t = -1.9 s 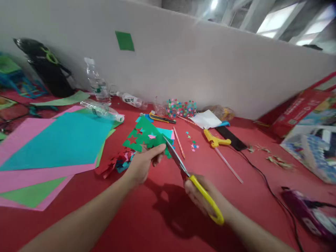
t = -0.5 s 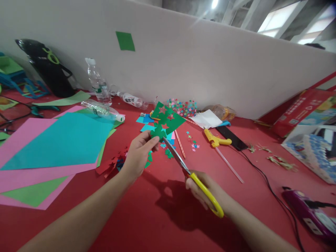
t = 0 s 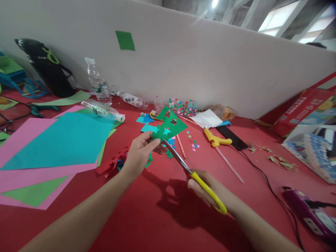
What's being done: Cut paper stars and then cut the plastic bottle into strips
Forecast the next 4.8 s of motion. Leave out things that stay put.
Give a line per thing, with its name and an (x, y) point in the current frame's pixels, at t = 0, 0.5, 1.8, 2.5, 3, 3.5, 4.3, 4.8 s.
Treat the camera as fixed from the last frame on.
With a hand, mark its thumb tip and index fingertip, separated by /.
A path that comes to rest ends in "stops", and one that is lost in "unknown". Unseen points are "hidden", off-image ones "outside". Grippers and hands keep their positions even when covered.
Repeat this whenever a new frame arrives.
right hand: (186, 180)/(197, 188) (187, 181)/(197, 189) (188, 177)/(194, 189) (187, 179)/(192, 190) (189, 178)/(190, 191) (188, 177)/(190, 190) stops

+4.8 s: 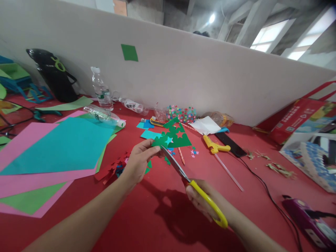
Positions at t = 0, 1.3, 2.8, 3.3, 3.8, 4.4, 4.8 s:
green paper with star cutouts: (174, 135) (168, 130) (173, 131) (178, 140) (178, 148) (180, 152) (180, 151)

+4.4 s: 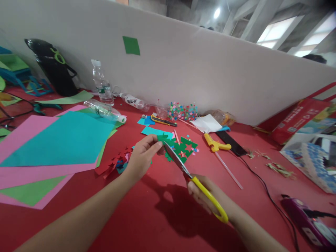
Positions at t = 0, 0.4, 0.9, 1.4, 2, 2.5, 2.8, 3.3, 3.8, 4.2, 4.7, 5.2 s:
green paper with star cutouts: (181, 148) (181, 148) (177, 152) (178, 152) (177, 152) (180, 149) (179, 140) (180, 141) (180, 142) (180, 142) (167, 141) (166, 143)
right hand: (187, 181)/(193, 193) (188, 180)/(192, 192) (187, 181)/(194, 192) (188, 182)/(193, 192) (187, 181)/(193, 194) (186, 180)/(191, 193) (184, 179)/(187, 195) (182, 180)/(187, 196) (183, 180)/(187, 196) (183, 182)/(189, 196) stops

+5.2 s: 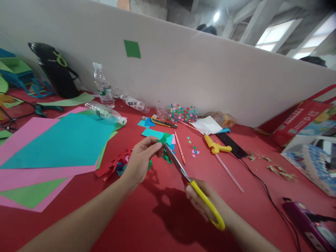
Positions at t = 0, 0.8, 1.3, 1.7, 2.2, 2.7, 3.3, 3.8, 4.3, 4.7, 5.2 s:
yellow-handled scissors: (191, 182) (193, 182) (192, 183) (192, 182) (192, 181) (192, 182) (190, 183) (191, 184) (189, 182) (208, 161) (209, 158)
green paper with star cutouts: (166, 145) (167, 147) (166, 149) (166, 150) (166, 149) (169, 152) (170, 152) (170, 151) (177, 169) stops
left hand: (162, 143)/(160, 146) (162, 144)/(161, 149) (162, 145)/(160, 150) (162, 146)/(159, 149) (161, 145)/(160, 148) (163, 145)/(161, 149) (165, 146)/(163, 149) (166, 147)/(164, 151) (167, 146)/(165, 149) (166, 153)/(164, 157) (167, 168)/(163, 162)
right hand: (185, 185)/(189, 197) (187, 184)/(192, 198) (184, 184)/(191, 198) (184, 183)/(191, 196) (184, 185)/(192, 196) (186, 184)/(189, 199) (185, 184)/(187, 202) (186, 185)/(186, 200) (182, 182)/(186, 197) (204, 160)/(198, 174) (202, 156)/(199, 170)

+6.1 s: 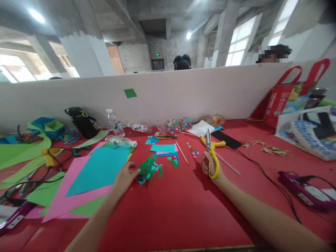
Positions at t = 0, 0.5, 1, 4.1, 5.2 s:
green paper with star cutouts: (149, 168) (139, 176) (152, 182) hidden hidden
pile of red and blue paper scraps: (141, 178) (132, 187) (143, 189) hidden hidden
left hand: (142, 167)/(137, 165) (161, 168)/(160, 162) (157, 163)/(159, 158) (136, 198)/(142, 185) (165, 160)/(162, 145)

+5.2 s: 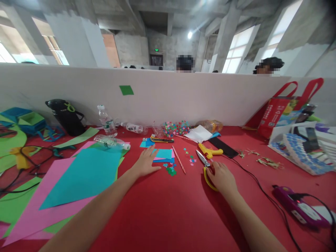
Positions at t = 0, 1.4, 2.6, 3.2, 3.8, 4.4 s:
stack of small blue paper pieces: (163, 155) (146, 150) stops
clear bottle with white and red label: (134, 128) (134, 128) (134, 128) (147, 132) (125, 132) (125, 132)
clear bottle with green label: (111, 143) (111, 143) (111, 143) (111, 143) (111, 143) (140, 132)
left hand: (161, 166)/(158, 150) (160, 166)/(164, 161) (156, 165)/(162, 161) (159, 163)/(161, 158) (157, 166)/(162, 160) (153, 160)/(156, 153)
right hand: (209, 168)/(211, 169) (202, 172)/(202, 175) (137, 129)/(139, 126) (154, 134)/(155, 130) (123, 145)/(125, 141) (150, 143)/(149, 147)

